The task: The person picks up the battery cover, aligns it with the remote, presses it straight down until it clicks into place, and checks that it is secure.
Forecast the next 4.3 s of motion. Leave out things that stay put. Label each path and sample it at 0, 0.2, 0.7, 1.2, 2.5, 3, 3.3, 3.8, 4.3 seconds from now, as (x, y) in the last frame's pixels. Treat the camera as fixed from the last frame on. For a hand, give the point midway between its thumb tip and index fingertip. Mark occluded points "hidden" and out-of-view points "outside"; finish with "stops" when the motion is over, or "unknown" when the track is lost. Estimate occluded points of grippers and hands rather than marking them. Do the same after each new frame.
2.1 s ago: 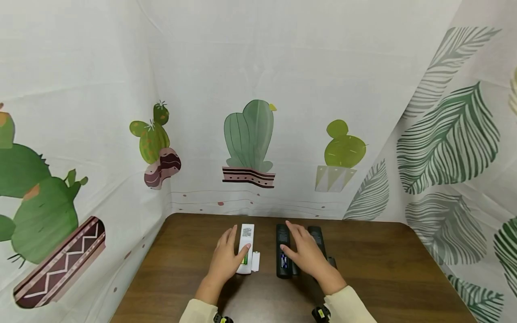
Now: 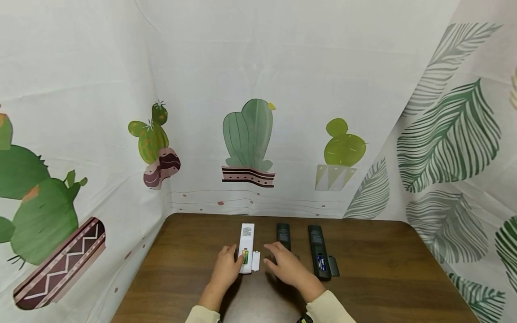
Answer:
right hand: (266, 254) (264, 255) (259, 261) stops

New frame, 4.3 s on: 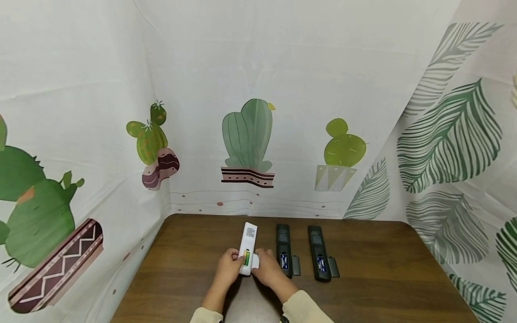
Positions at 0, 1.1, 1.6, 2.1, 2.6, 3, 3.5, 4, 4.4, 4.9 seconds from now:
white remote control: (248, 249) (250, 242) (255, 238) (259, 238) (261, 238) stops
white battery cover: (256, 261) (259, 257) (265, 251) (269, 251) (272, 251) (274, 247) (272, 243) (265, 247) stops
left hand: (244, 258) (247, 251) (252, 248) (258, 251) stops
right hand: (256, 262) (259, 258) (265, 253) (268, 253) (271, 252) (275, 245) (273, 240) (267, 243) stops

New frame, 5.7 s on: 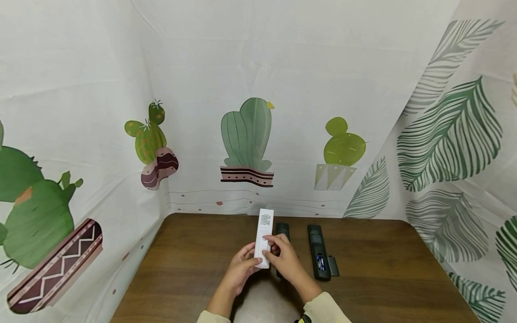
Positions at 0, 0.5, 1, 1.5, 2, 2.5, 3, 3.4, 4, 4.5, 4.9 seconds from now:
right hand: (265, 246) (265, 247) (271, 240) stops

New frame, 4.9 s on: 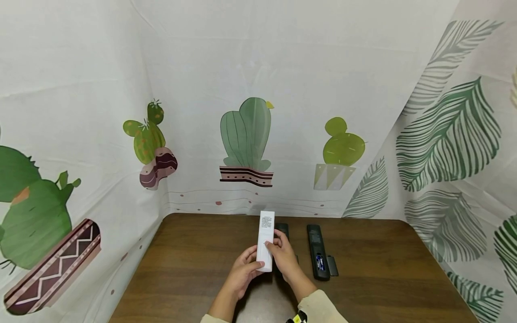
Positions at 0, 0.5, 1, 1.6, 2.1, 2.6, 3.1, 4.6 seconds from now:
white remote control: (266, 241) (266, 241) (265, 241) (264, 240) (261, 239) (258, 239) (255, 241) (250, 247)
white battery cover: (264, 252) (264, 252) (264, 252) (263, 252) (260, 249) (257, 250) (255, 251) (249, 255)
left hand: (263, 255) (264, 255) (263, 255) (262, 254) (259, 253) (256, 252) (253, 253) (248, 257)
right hand: (271, 236) (272, 238) (270, 237) (272, 238) (269, 241) (265, 244) (262, 247) (255, 255)

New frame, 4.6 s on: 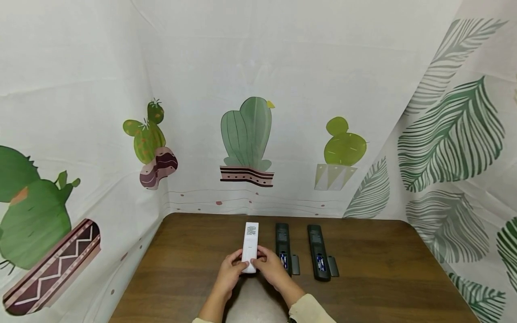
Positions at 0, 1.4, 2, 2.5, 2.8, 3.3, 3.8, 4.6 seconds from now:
left hand: (248, 257) (245, 259) (244, 260) (244, 260) (244, 260) (245, 255) (250, 253) (260, 256)
right hand: (256, 255) (253, 258) (253, 258) (253, 259) (254, 259) (257, 257) (262, 252) (279, 250)

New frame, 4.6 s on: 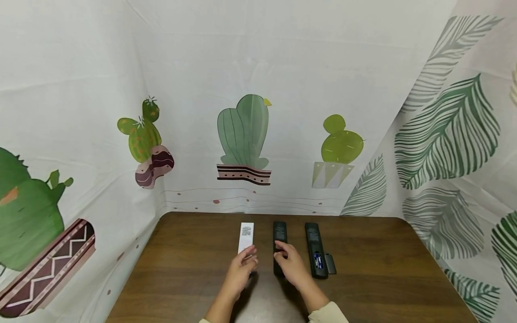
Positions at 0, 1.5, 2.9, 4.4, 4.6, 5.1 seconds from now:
left hand: (257, 254) (267, 261) (275, 263) stops
right hand: (276, 249) (294, 253) (290, 257) (291, 254) stops

